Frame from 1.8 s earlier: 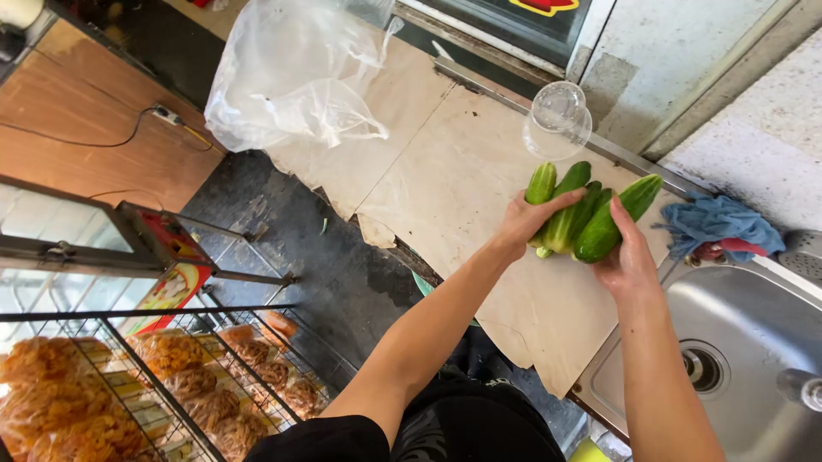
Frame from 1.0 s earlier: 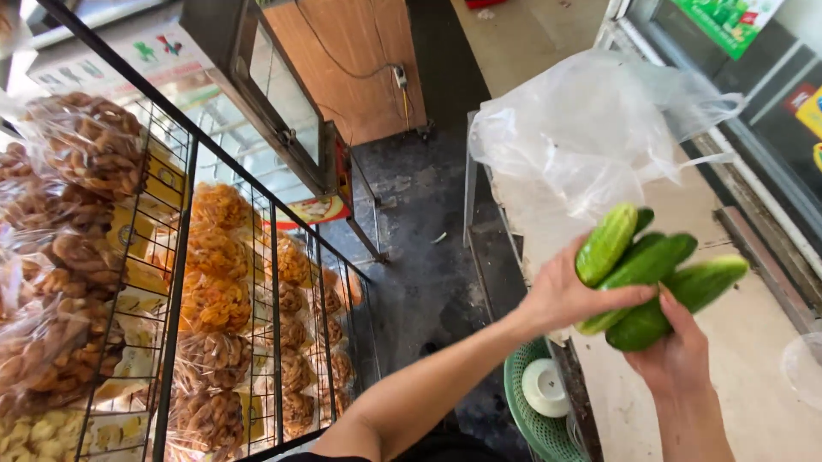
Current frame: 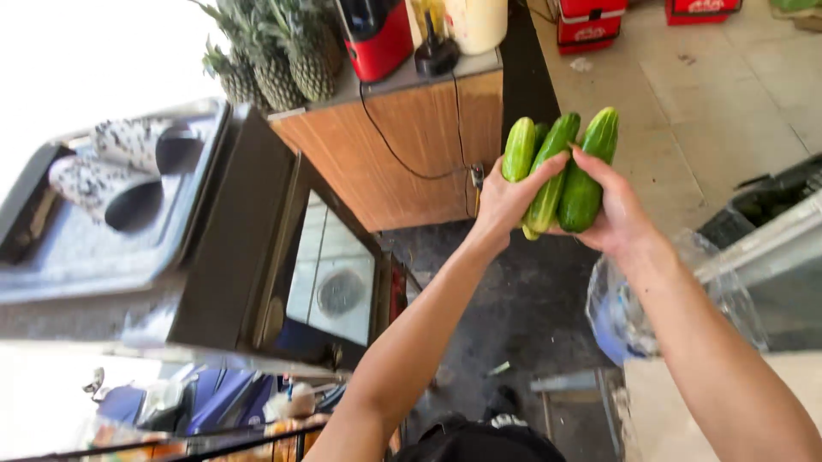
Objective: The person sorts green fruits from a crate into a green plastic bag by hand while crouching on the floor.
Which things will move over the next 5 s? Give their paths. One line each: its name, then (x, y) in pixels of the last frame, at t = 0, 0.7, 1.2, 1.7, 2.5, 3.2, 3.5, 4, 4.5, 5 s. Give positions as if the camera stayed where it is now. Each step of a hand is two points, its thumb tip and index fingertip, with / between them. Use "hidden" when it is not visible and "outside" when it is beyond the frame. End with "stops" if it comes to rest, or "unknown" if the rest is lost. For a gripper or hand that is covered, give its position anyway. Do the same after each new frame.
bunch of cucumbers: (539, 167) outside outside outside outside outside outside outside outside outside
thick straight cucumber: (588, 171) outside outside outside outside outside stops
left hand: (557, 158)/(533, 152) outside outside outside outside outside outside outside outside outside
right hand: (580, 152)/(554, 148) outside outside outside outside outside outside outside outside outside

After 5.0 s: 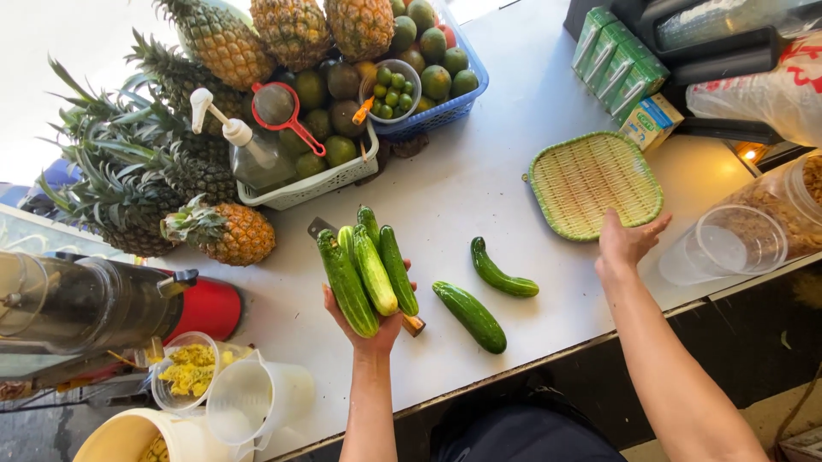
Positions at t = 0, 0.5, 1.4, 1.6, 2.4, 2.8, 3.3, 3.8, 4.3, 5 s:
bunch of cucumbers: (366, 271) (377, 246) (373, 242) (373, 243) (425, 164) (421, 168) (426, 163) (437, 166) stops
thick straight cucumber: (470, 316) (470, 316) (450, 316) (448, 277) (462, 157) (452, 169) hidden hidden hidden hidden
curved dark cucumber: (497, 275) (497, 275) (460, 282) (461, 251) (470, 137) (462, 140) (465, 129) stops
green woven tray: (595, 186) (456, 174) (446, 177) stops
left hand: (322, 285)/(364, 243) (335, 256)/(372, 218) (332, 253)/(365, 218) (331, 252)/(364, 219) (435, 152)/(404, 149) (413, 157)/(389, 156) (409, 160)/(390, 150) (457, 149)/(432, 131) (502, 227)/(520, 229) (432, 337)/(420, 311)
right hand: (608, 214)/(661, 208) (480, 193)/(494, 184) (459, 341)/(444, 278) (454, 305)/(452, 243) (452, 161)/(470, 120) (464, 157)/(467, 136) (433, 153)/(444, 138) (471, 149)/(477, 140) (541, 189)/(512, 169) (487, 300)/(478, 282)

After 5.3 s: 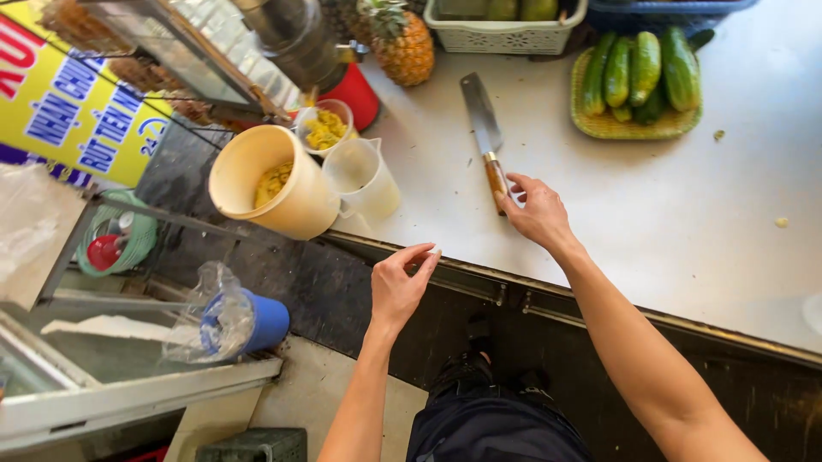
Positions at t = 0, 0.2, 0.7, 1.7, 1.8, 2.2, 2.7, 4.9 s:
knife with wooden handle: (487, 139) (489, 130) (463, 147) hidden hidden hidden hidden hidden
left hand: (437, 255)/(433, 249) (395, 281)/(394, 271) (396, 242)/(400, 237) outside outside outside outside unknown
right hand: (498, 198)/(509, 176) (485, 191)/(501, 154) (465, 197)/(468, 168) outside/(209, 456) outside outside outside outside

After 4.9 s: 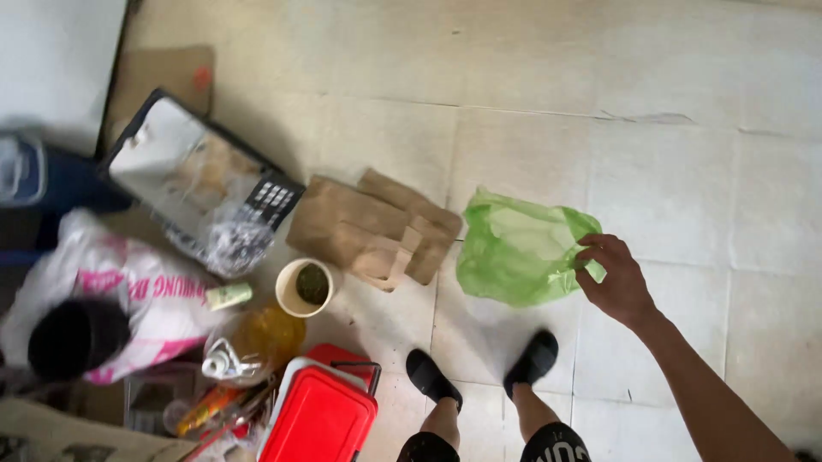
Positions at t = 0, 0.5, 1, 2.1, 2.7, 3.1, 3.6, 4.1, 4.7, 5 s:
green plastic bag: (527, 250) outside outside outside outside outside outside outside outside outside
pair of green citrus fruits: hidden hidden hidden hidden outside outside (770, 449) outside stops
right hand: (579, 273)/(577, 262) outside outside outside outside outside (764, 423)/(765, 417) outside outside outside

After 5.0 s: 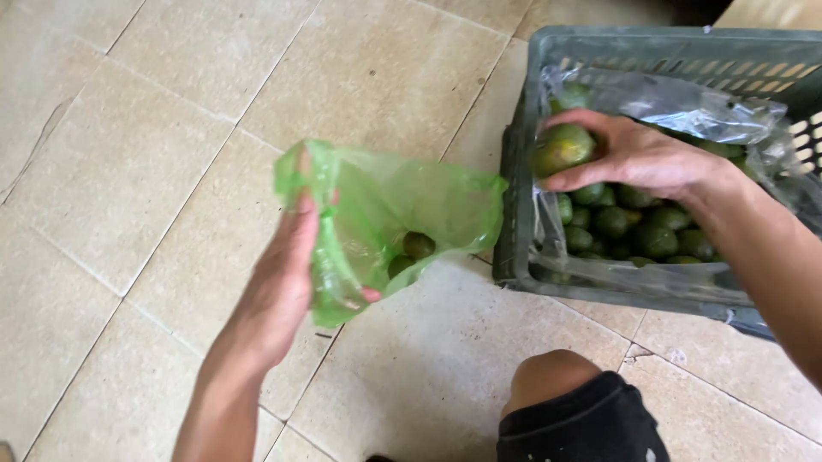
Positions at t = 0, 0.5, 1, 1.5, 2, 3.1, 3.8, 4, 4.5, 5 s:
green plastic bag: (381, 225) (374, 239) (371, 232) (368, 216) (373, 214) (375, 210) (370, 215) (352, 215) (335, 241) (359, 242)
pair of green citrus fruits: (565, 150) (383, 233) (385, 232) (385, 232) (385, 232) (385, 232) (385, 232) hidden hidden hidden
pair of green citrus fruits: hidden hidden hidden hidden hidden (581, 202) (586, 176) (449, 211) (367, 242) (368, 265)
left hand: (293, 189)/(294, 146) (268, 200)/(305, 133) (265, 202)/(282, 142) (303, 205)/(280, 158) (331, 205)/(283, 153) (332, 212)/(286, 161) (315, 212)/(274, 163) (353, 218)/(310, 164) (268, 231)/(270, 169) (342, 232)/(248, 168)
right hand: (552, 192)/(538, 135) (384, 264)/(381, 222) (631, 172)/(655, 165) (656, 188)/(676, 157) (579, 209)/(578, 165) (550, 186)/(556, 176) (572, 150)/(585, 141) (433, 174)/(432, 171) (348, 269)/(342, 234) (551, 215)/(548, 194)

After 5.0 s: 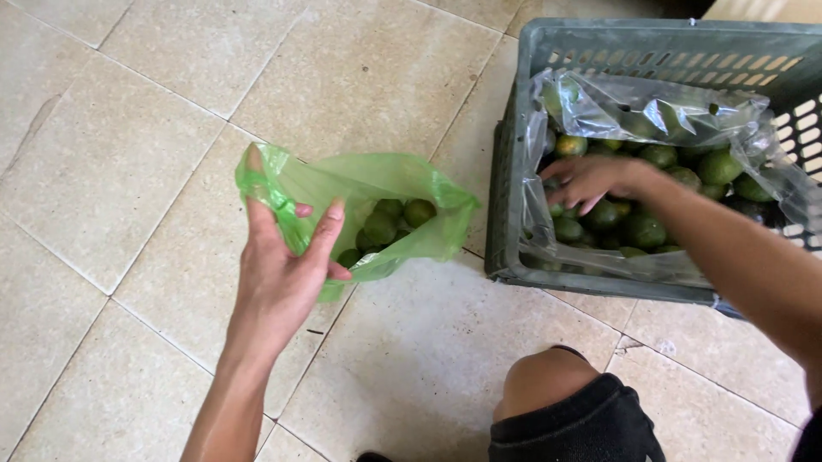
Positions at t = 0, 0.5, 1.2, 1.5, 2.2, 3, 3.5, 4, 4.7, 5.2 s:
green plastic bag: (357, 218) (356, 225) (350, 216) (345, 219) (345, 219) (345, 218) (344, 219) (338, 227) (315, 227) (340, 230)
green citrus fruit: (561, 199) (558, 199) (375, 232) (373, 234) (376, 218) (376, 218) (376, 218) (376, 218) hidden hidden
green citrus fruit: hidden hidden hidden hidden (720, 111) (730, 110) (736, 118) hidden hidden hidden
pair of green citrus fruits: hidden hidden hidden hidden (673, 113) (673, 113) (664, 114) (498, 192) (335, 228) (335, 228)
left hand: (341, 206)/(246, 144) (338, 212)/(250, 154) (367, 205)/(279, 131) (307, 183)/(234, 140) (314, 193)/(231, 150) (323, 199)/(238, 150) (325, 195)/(230, 152) (308, 178)/(260, 136) (238, 180)/(219, 149) (278, 186)/(251, 167)
right hand: (545, 204)/(542, 184) (549, 209)/(543, 180) (351, 265)/(340, 241) (377, 237)/(372, 227) (726, 106)/(749, 72) (689, 127)/(747, 94) (633, 115)/(641, 94) (490, 204)/(466, 170) (380, 207)/(375, 212) (653, 198)/(657, 172)

